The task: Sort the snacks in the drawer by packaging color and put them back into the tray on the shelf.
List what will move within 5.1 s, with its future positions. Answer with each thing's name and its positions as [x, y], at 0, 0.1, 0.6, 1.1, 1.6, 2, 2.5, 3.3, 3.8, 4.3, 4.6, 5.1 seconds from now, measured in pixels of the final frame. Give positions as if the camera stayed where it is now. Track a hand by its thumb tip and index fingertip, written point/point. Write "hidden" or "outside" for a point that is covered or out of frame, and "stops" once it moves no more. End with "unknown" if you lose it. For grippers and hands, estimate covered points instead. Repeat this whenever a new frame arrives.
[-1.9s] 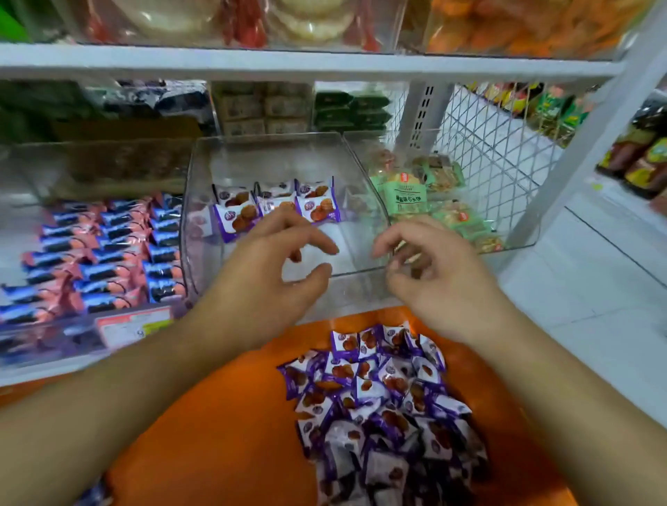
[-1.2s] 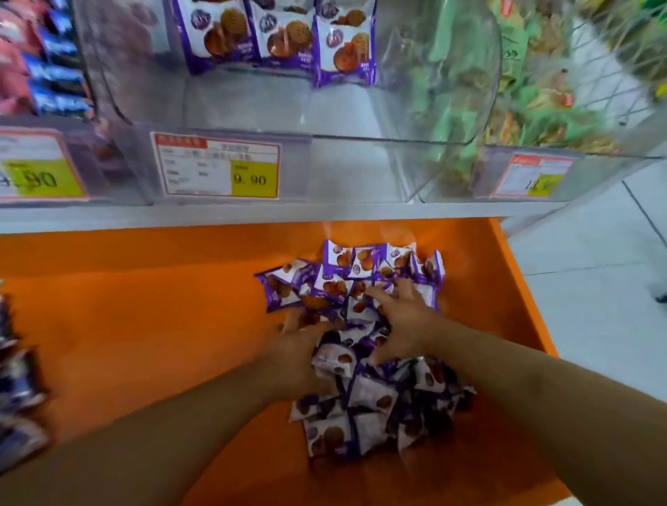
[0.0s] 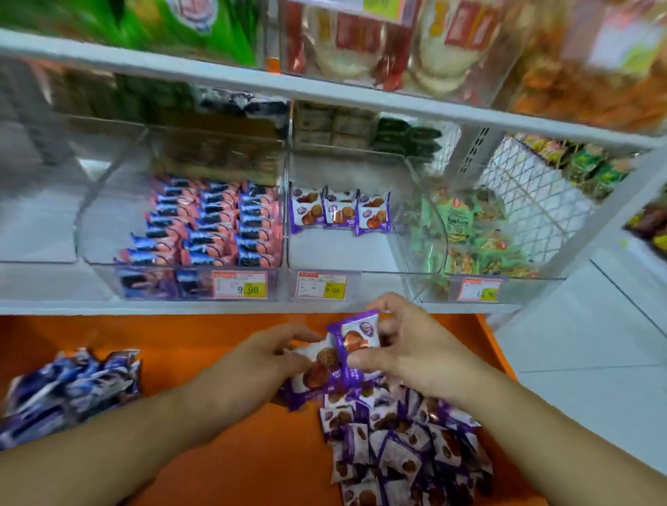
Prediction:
purple and white cookie packet: [356, 340] [341, 320] [338, 213] [309, 218] [313, 221] [311, 226] stops
purple and white cookie packet: [313, 370] [300, 355] [257, 249] [242, 238] [241, 234] [269, 225] [351, 224] [342, 222] stops
left hand: [313, 356]/[328, 341] [323, 330]/[323, 321] [269, 239]/[269, 216] [252, 231]/[244, 215] [248, 235]/[240, 212] [263, 228]/[261, 210] [290, 250]/[293, 182] [285, 252]/[294, 191] [319, 324]/[335, 302] [346, 375]/[349, 336] [347, 376]/[340, 366] [329, 395]/[319, 367]
right hand: [345, 365]/[361, 322] [322, 341]/[344, 300] [339, 227]/[347, 206] [312, 227]/[308, 214] [315, 233]/[310, 209] [300, 210]/[289, 188] [355, 234]/[358, 217] [345, 231]/[343, 206] [380, 305]/[374, 293] [375, 406]/[367, 335] [365, 416]/[352, 356] [375, 379]/[364, 368]

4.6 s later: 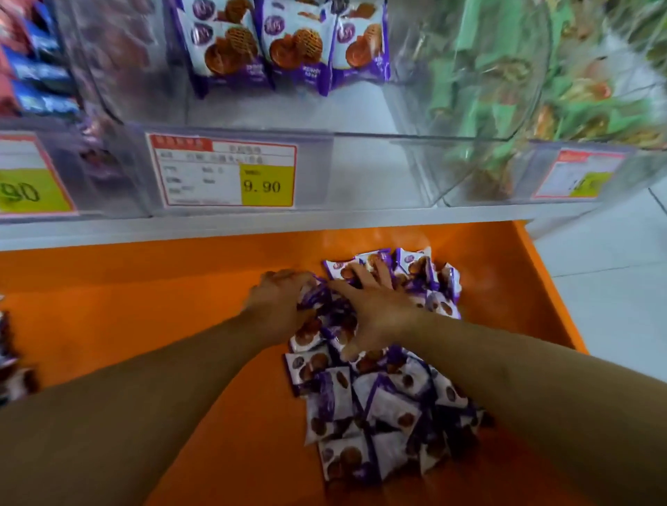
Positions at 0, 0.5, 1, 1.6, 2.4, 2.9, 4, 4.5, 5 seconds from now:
purple and white cookie packet: hidden [361, 302] [329, 391] hidden hidden hidden [339, 4] outside outside
purple and white cookie packet: hidden [281, 312] [247, 354] hidden hidden hidden hidden hidden hidden
left hand: [321, 311]/[312, 296] [295, 344]/[280, 303] [237, 379]/[251, 315] unknown
right hand: [347, 359]/[329, 281] [361, 314]/[345, 301] [311, 377]/[278, 361] unknown

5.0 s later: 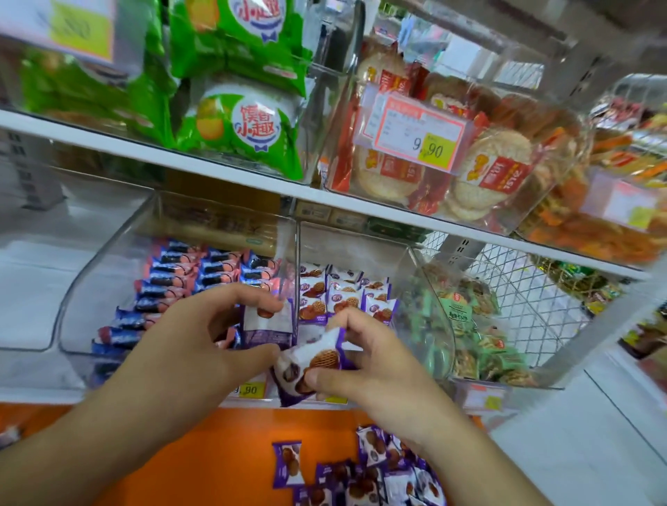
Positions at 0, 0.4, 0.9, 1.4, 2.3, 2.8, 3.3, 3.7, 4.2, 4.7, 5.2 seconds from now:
purple and white cookie packet: [312, 366] [359, 319] [344, 313] stops
purple and white cookie packet: [267, 324] [267, 322] [270, 327] [283, 331] [305, 328] [342, 315] [313, 310] stops
left hand: [282, 355]/[284, 311] [274, 345]/[278, 300] [274, 346]/[279, 307] [280, 355]/[291, 309] [295, 340]/[300, 314] [301, 369]/[318, 304] [296, 369]/[315, 304] [293, 370]/[318, 314] [313, 437]/[336, 389] outside/[318, 445] outside/[319, 476]
right hand: [307, 378]/[323, 349] [353, 325]/[364, 314] [344, 318]/[346, 302] [356, 327]/[345, 290] [307, 345]/[318, 302] [345, 322]/[345, 306] [306, 312]/[311, 299] [308, 319]/[312, 294] [372, 356]/[369, 338] outside/[352, 472] outside/[346, 490]

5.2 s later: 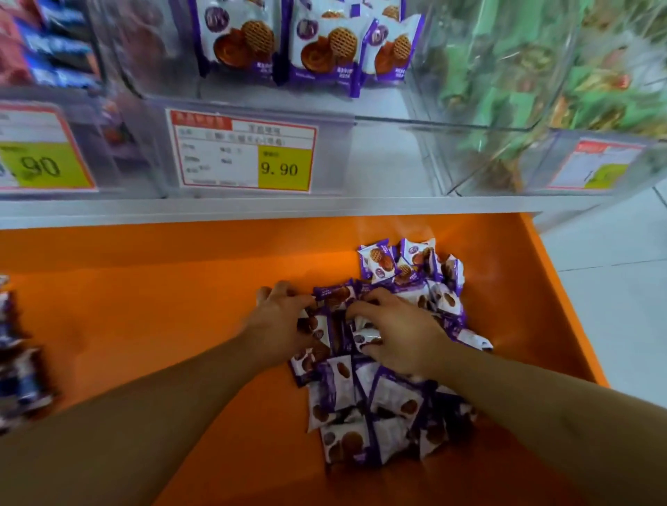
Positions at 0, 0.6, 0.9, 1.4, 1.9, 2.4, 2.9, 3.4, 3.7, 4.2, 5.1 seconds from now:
purple and white cookie packet: [367, 336] [350, 256] hidden hidden hidden hidden outside [381, 48] [378, 49] [379, 39] hidden
purple and white cookie packet: hidden [345, 313] hidden hidden hidden hidden hidden hidden hidden hidden outside
purple and white cookie packet: [316, 332] [244, 337] hidden hidden hidden hidden hidden hidden hidden hidden hidden
left hand: [320, 339]/[315, 298] [302, 363]/[256, 338] unknown
right hand: [364, 347]/[347, 309] [302, 358]/[318, 255] unknown

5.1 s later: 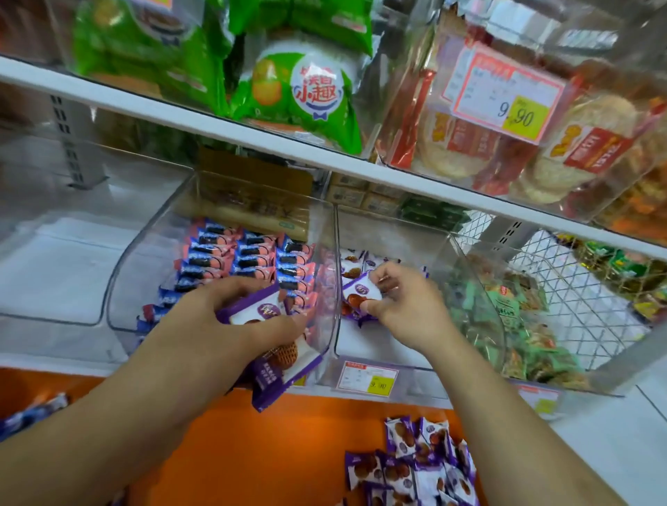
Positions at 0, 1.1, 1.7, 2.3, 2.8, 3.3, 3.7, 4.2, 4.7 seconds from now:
purple and white cookie packet: [361, 297] hidden [350, 320] stops
purple and white cookie packet: [275, 344] [323, 345] [393, 323] [389, 315] [390, 319] [390, 322] stops
purple and white cookie packet: hidden hidden [291, 321] [295, 329] [317, 319] [379, 333] [396, 345] [434, 326] [429, 321]
left hand: [309, 320]/[284, 294] [328, 292]/[332, 308] [318, 316]/[327, 300] [301, 342]/[321, 304] [342, 331]/[331, 294] [336, 345]/[344, 290] [386, 352]/[394, 320] [432, 330]/[436, 314] [423, 325]/[429, 305]
right hand: [363, 308]/[372, 291] [323, 338]/[335, 322] [395, 332]/[396, 316] [385, 322]/[386, 296] [351, 370]/[344, 313] [393, 355]/[383, 320] [452, 333]/[445, 298] [500, 348]/[495, 306] [502, 347]/[496, 308]

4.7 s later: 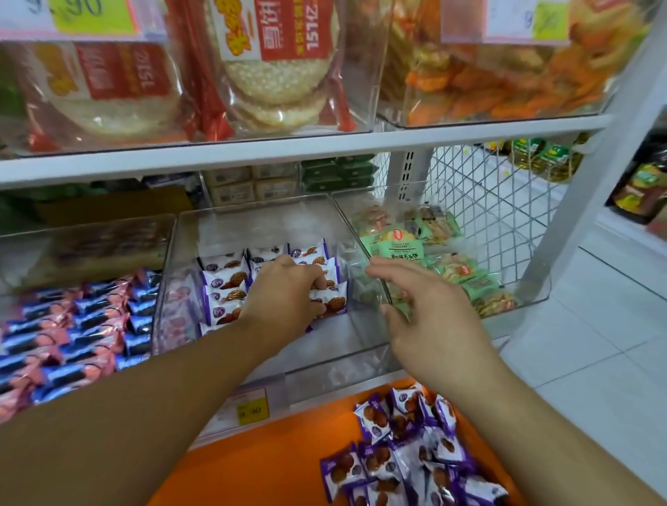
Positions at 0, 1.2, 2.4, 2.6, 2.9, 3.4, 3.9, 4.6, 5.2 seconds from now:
purple and white cookie packet: hidden hidden [426, 498] [385, 486] [293, 454] [159, 455] outside [192, 413] [218, 350]
left hand: [323, 307]/[323, 283] [357, 496]/[344, 479] outside outside outside/[257, 464] outside/[66, 503] outside/[57, 431] outside/[25, 403] outside/[23, 399]
right hand: [386, 306]/[364, 265] [405, 409]/[396, 398] outside/[414, 486] outside/[367, 480] outside/[275, 439] [101, 488]/[157, 397] outside/[67, 396] [194, 420]/[184, 383] [216, 361]/[229, 315]

